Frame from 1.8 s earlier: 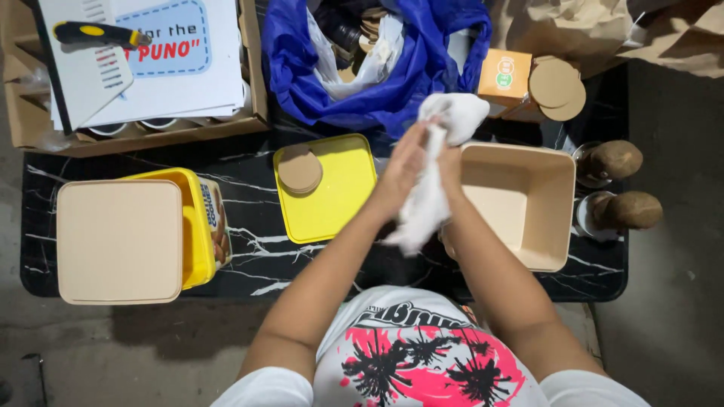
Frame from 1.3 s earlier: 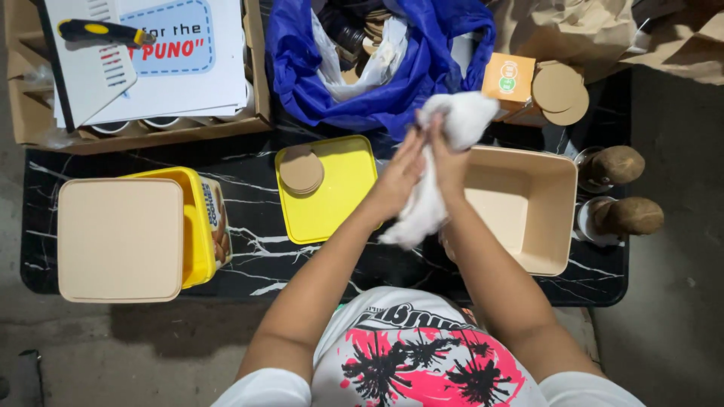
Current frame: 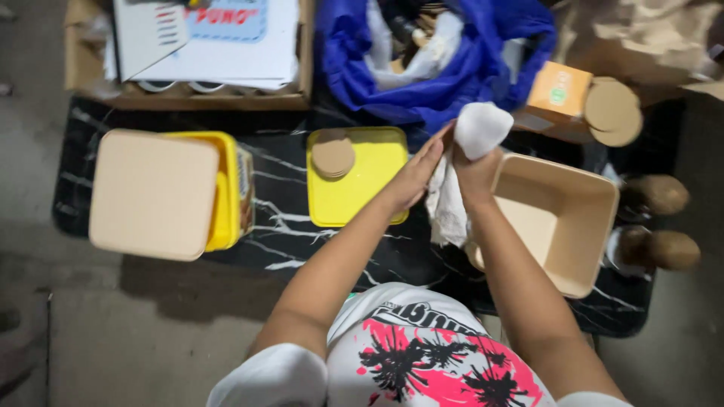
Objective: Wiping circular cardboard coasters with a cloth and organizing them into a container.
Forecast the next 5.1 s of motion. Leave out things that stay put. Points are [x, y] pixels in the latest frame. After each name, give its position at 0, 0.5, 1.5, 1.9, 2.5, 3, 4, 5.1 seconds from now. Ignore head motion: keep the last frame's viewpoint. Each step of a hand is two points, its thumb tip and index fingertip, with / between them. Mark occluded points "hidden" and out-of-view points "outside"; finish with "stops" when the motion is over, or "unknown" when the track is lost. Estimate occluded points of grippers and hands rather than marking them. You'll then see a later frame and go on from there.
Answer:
white cloth: [462, 170] [467, 156] [645, 189] [681, 222] [668, 212] [494, 136] [477, 168] [475, 186]
round cardboard coaster: [450, 141] [410, 146] [337, 154] stops
round cardboard coaster: [611, 106] [611, 106] [611, 106] [619, 98] [608, 64] [485, 140] [463, 148] [465, 149]
left hand: [445, 148]/[455, 129] [361, 146]/[348, 121] [436, 150]/[413, 139] [608, 132]/[589, 77] [593, 67]/[583, 50] [464, 160]/[469, 135] [455, 164]/[458, 144] [465, 158]/[465, 143]
right hand: [456, 137]/[465, 132] [496, 102]/[485, 98] [687, 136]/[642, 122] outside/[686, 153] [676, 151]/[641, 155] [476, 117]/[473, 112] [488, 123]/[476, 131] [483, 126]/[466, 139]

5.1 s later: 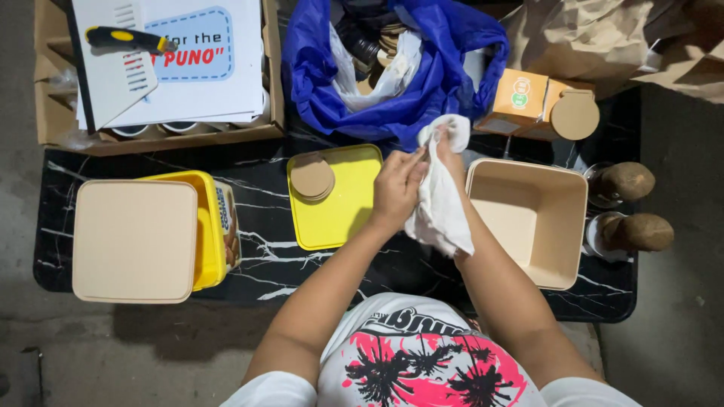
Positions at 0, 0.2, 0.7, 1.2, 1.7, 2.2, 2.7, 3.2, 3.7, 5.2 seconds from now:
white cloth: [439, 190] [415, 191] [423, 187] [509, 89] [530, 94] stops
stack of cardboard coasters: [311, 177] [311, 177] [311, 177] [311, 177] [311, 177] [313, 177] [323, 177] [341, 169] [344, 174] [522, 212]
round cardboard coaster: [424, 156] [406, 148] [410, 139] [318, 151] [303, 173] hidden hidden hidden hidden hidden
left hand: [425, 164]/[425, 150] [405, 143]/[402, 147] [407, 139]/[405, 148] [305, 138]/[304, 134] [295, 156]/[288, 152] [308, 175]/[293, 167] [318, 183]/[303, 165] [334, 185]/[321, 153] [345, 184]/[339, 155] [510, 210]/[499, 190]
right hand: [443, 129]/[430, 144] [420, 148]/[419, 146] [423, 157]/[419, 147] [517, 56]/[526, 35] [360, 163]/[365, 153] [325, 176]/[331, 173] [333, 183]/[340, 165] [358, 181]/[348, 153] [359, 184]/[349, 148] [540, 222]/[532, 208]

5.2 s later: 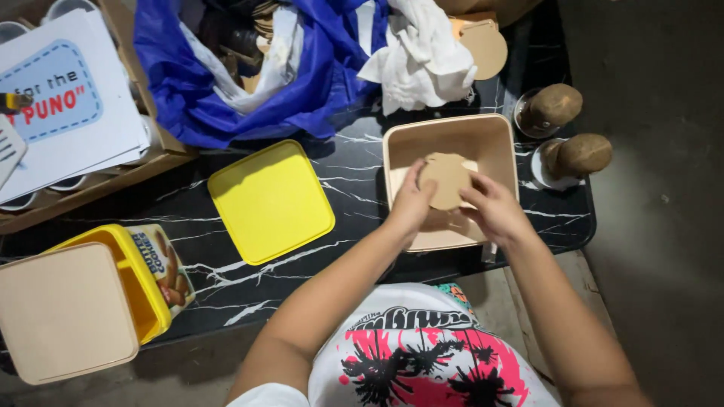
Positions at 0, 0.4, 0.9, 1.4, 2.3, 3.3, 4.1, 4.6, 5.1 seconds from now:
white cloth: [421, 59] [421, 59] [421, 59] [421, 59] [405, 57] [594, 107] [529, 82] [336, 109] [307, 133]
stack of cardboard coasters: [446, 181] [411, 165] [396, 161] [397, 162] [392, 176] stops
round cardboard coaster: [484, 51] [484, 51] [484, 51] [484, 51] [484, 51] [478, 55] [409, 54] [382, 85] [350, 121]
left hand: [435, 182]/[424, 160] [412, 177]/[405, 162] [406, 185]/[402, 174] [409, 187]/[410, 180] [389, 137]/[400, 127] [470, 75]/[458, 46] [395, 58]/[384, 61] [341, 147]/[339, 132] [299, 175]/[289, 149]
right hand: [466, 187]/[461, 171] [425, 165]/[423, 158] [411, 167]/[413, 156] [411, 159]/[414, 148] [403, 24]/outside [685, 74]/[666, 48] [602, 46]/[571, 26] [327, 130]/[329, 88] [306, 137]/[322, 111]

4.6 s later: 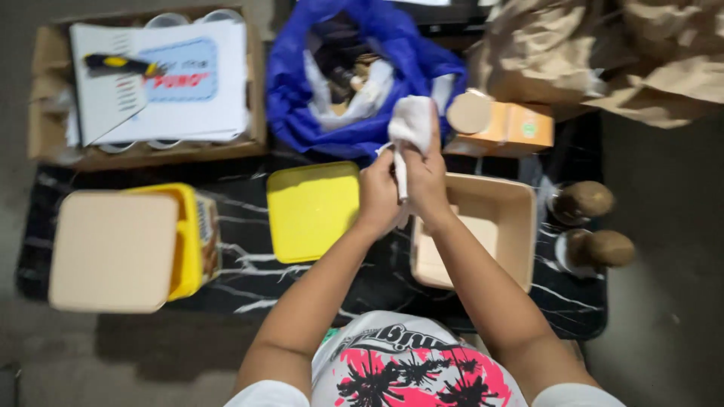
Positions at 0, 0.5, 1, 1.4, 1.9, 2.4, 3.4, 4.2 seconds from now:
white cloth: [409, 133] [373, 148] [408, 151] [392, 172] [400, 160] [403, 167] [413, 174] [420, 190]
round cardboard coaster: [445, 127] [416, 147] [380, 172] [373, 169] [376, 166] [374, 166] [386, 203] [293, 180]
left hand: [407, 165]/[407, 153] [360, 180]/[359, 156] [380, 182]/[381, 171] [377, 170]/[376, 159] [381, 170]/[380, 160] [370, 164]/[373, 176] [388, 192]/[400, 192] [319, 182]/[291, 172]
right hand: [406, 146]/[418, 113] [379, 149]/[399, 132] [393, 148]/[405, 140] [389, 162]/[383, 164] [395, 168]/[385, 165] [402, 151]/[396, 152] [399, 160]/[402, 154] [442, 138]/[422, 147]

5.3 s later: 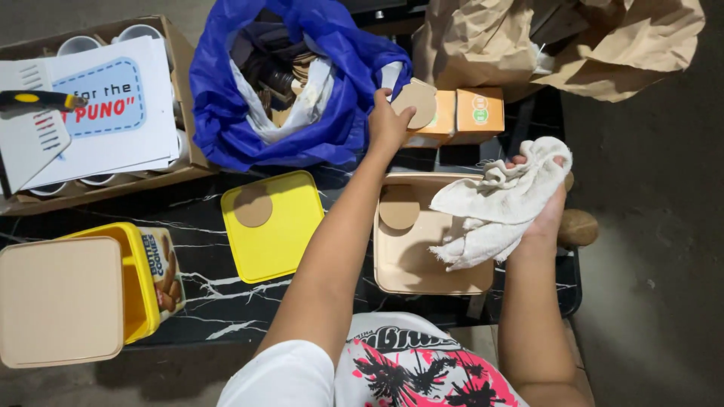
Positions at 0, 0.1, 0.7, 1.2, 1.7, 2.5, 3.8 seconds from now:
white cloth: [503, 203] [502, 202] [356, 173] [318, 191] [319, 191] [329, 181] [364, 186]
round cardboard coaster: [414, 105] [410, 106] [329, 199] hidden hidden hidden [338, 213]
left hand: [413, 108]/[387, 90] [409, 108]/[383, 91] [341, 198]/[333, 173] [333, 213]/[333, 201] [345, 209]/[342, 189] [340, 210]/[340, 205] [349, 213]/[360, 194]
right hand: [565, 156]/[526, 152] [560, 156]/[522, 151] [348, 164]/[341, 159] [315, 187]/[323, 164] [321, 197]/[325, 171] [329, 175]/[348, 157] [348, 167]/[346, 169]

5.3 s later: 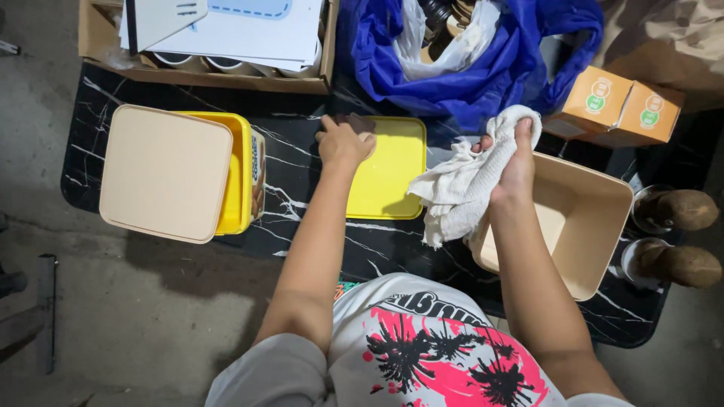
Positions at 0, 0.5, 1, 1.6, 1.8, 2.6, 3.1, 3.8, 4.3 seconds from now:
white cloth: [472, 181] [471, 181] [473, 181] [495, 190] [497, 187] [508, 181] [503, 187] [494, 198] [505, 123]
left hand: [372, 135]/[341, 120] [368, 153]/[340, 129] [422, 115]/[398, 105] outside [432, 8]/outside outside outside [445, 80]/[454, 65] [474, 134]/[484, 124]
right hand: [532, 119]/[498, 127] [530, 119]/[497, 126] [540, 123]/[508, 127] [564, 133]/[533, 136] [565, 129]/[534, 133] [572, 124]/[541, 131] [568, 130]/[535, 136] [560, 138]/[526, 149] [535, 102]/[506, 97]

